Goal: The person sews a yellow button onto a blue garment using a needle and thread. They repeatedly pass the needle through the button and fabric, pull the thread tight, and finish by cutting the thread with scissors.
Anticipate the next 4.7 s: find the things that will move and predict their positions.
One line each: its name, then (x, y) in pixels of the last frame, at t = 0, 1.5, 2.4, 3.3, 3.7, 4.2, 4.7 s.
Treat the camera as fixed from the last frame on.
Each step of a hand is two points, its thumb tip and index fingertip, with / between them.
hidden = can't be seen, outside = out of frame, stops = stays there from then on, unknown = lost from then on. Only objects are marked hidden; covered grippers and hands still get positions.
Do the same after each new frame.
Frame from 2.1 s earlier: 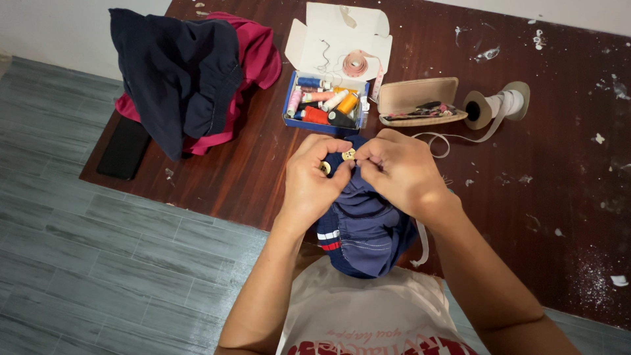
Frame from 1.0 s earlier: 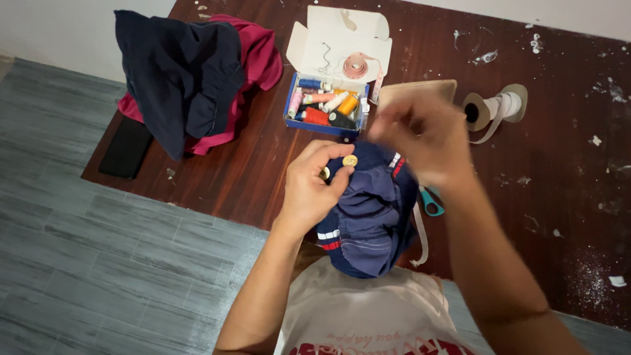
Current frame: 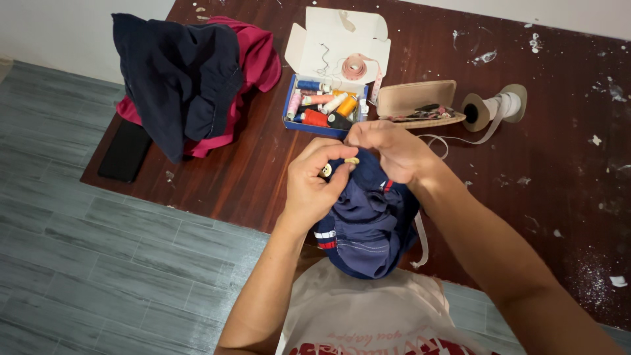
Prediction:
yellow button: (352, 161) (353, 163) (356, 160) (359, 159) (362, 160) stops
sewing needle with thread: (348, 144) (351, 143) (356, 142) (361, 141) stops
left hand: (351, 165)/(353, 150) (352, 172)/(354, 153) (355, 171)/(356, 151) (360, 171)/(359, 151) (361, 171)/(361, 153) stops
right hand: (355, 138)/(353, 143) (362, 161)/(354, 156) (368, 164)/(372, 159) (367, 165)/(373, 161) (368, 167)/(374, 161) (371, 169)/(378, 163) (364, 165)/(366, 153)

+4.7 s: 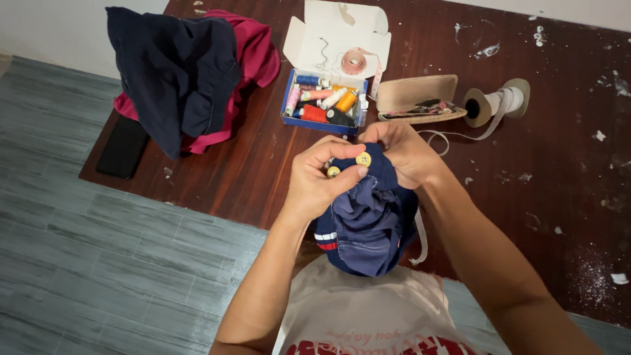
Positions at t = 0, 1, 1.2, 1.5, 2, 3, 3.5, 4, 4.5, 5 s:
yellow button: (364, 160) (352, 151) (352, 149) (344, 143) (348, 145) (349, 146) (349, 146) (350, 152) stops
sewing needle with thread: (360, 142) (353, 152) (354, 149) (440, 103) (367, 142) (358, 149) (358, 151) (352, 152) (349, 146) (347, 140)
left hand: (364, 172)/(361, 153) (356, 158)/(353, 140) (352, 158)/(349, 142) (345, 150)/(338, 135) (347, 153)/(343, 137) (346, 155)/(344, 138) (346, 155)/(345, 138) (347, 159)/(352, 138) (347, 161)/(341, 125) (348, 158)/(343, 127)
right hand: (363, 163)/(365, 151) (358, 158)/(362, 149) (359, 147)/(364, 141) (453, 94)/(447, 103) (371, 138)/(368, 137) (368, 151)/(365, 145) (370, 154)/(362, 147) (363, 164)/(363, 155) (364, 110)/(364, 109) (358, 140)/(353, 143)

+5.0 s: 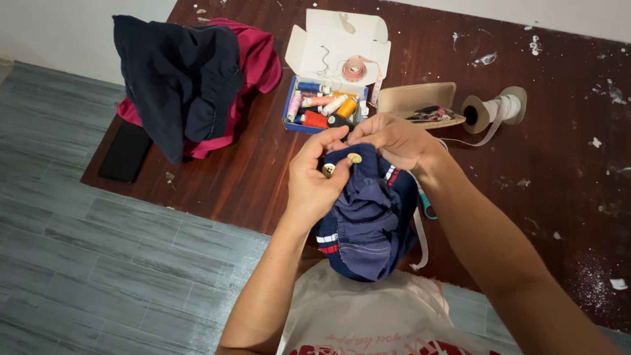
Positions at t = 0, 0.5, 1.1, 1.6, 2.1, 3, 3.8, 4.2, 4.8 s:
sewing needle with thread: (348, 143) (370, 93) (358, 95) (357, 142) (359, 144) (360, 143) (365, 144) stops
left hand: (349, 161)/(345, 130) (353, 165)/(347, 138) (349, 169)/(350, 158) (354, 170)/(359, 153) (358, 172)/(361, 154) (360, 170)/(362, 152) (364, 173)/(365, 153) stops
right hand: (359, 143)/(354, 146) (385, 89)/(382, 89) (362, 104)/(362, 99) (374, 158)/(364, 157) (371, 163)/(369, 158) (366, 162)/(371, 157) (370, 163)/(376, 161) (367, 169)/(375, 162) (373, 167)/(379, 163)

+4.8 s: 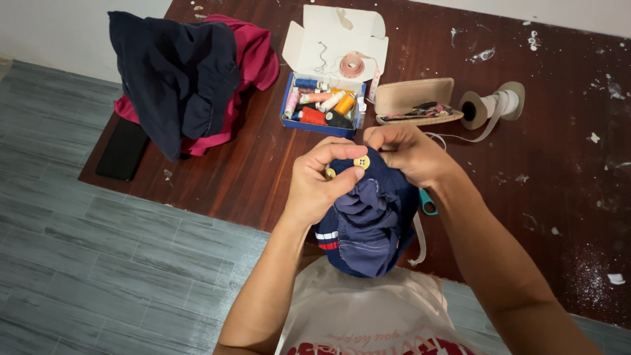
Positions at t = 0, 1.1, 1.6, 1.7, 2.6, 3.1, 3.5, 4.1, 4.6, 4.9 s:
yellow button: (362, 162) (358, 156) (362, 158) (359, 158) (344, 148) (340, 132) (342, 136) (344, 138) stops
sewing needle with thread: (365, 144) (365, 141) (366, 142) (365, 142) (345, 150) (444, 84) (351, 146) stops
left hand: (361, 174)/(364, 153) (357, 168)/(361, 149) (361, 169)/(363, 150) (360, 169)/(361, 149) (346, 157)/(348, 138) (340, 141)/(337, 125) (340, 144)/(337, 125) (341, 146)/(339, 127) (341, 150)/(346, 128) (337, 148)/(339, 126)
right hand: (371, 164)/(376, 161) (366, 164)/(370, 157) (369, 161)/(369, 147) (373, 163)/(372, 144) (345, 155)/(350, 154) (450, 85)/(448, 85) (359, 152)/(357, 147) (360, 151)/(357, 143) (353, 149)/(354, 144) (349, 150)/(353, 133)

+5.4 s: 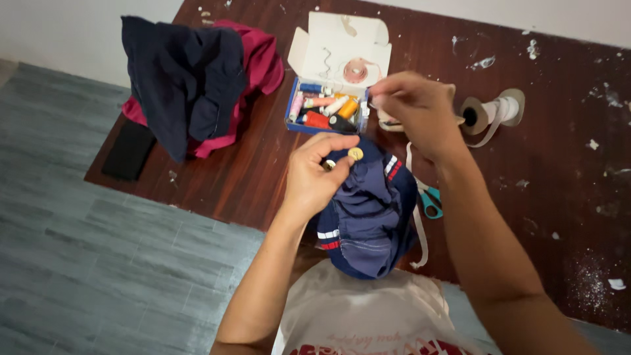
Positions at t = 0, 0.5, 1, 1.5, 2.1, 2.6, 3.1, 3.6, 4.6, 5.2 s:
sewing needle with thread: (354, 141) (356, 136) (369, 101) (373, 96) (362, 139) (362, 140) (362, 140) (364, 141) stops
left hand: (348, 161)/(353, 142) (354, 159)/(360, 142) (355, 161)/(361, 144) (354, 165)/(361, 150) (354, 162)/(361, 151) (360, 166)/(361, 148) stops
right hand: (376, 102)/(373, 94) (365, 144)/(354, 143) (386, 99)/(375, 98) (379, 99)/(378, 96) (369, 152)/(365, 149) (369, 152)/(367, 150) (371, 156)/(369, 152) (370, 156)/(369, 153) stops

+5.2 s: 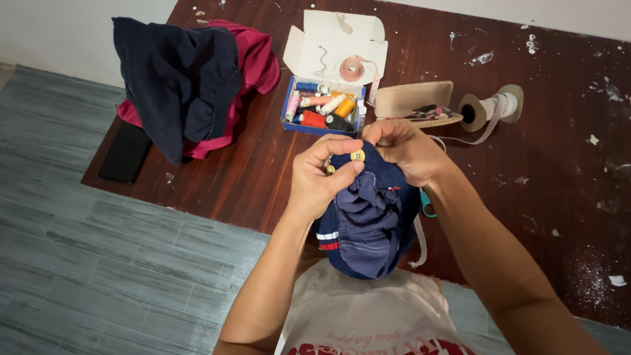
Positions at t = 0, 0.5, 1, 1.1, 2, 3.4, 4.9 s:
sewing needle with thread: (364, 139) (366, 140) (365, 142) (365, 143) (364, 149) (360, 143) (358, 150)
left hand: (361, 166)/(360, 147) (361, 166)/(361, 146) (361, 165)/(360, 146) (357, 158)/(353, 140) (364, 156)/(355, 143) (353, 157)/(347, 141) (344, 151)/(338, 131)
right hand: (370, 158)/(371, 151) (373, 161)/(373, 151) (381, 137)/(376, 123) (379, 133)/(379, 124) (369, 145)/(375, 144) (363, 144)/(364, 155) (366, 154)/(367, 151)

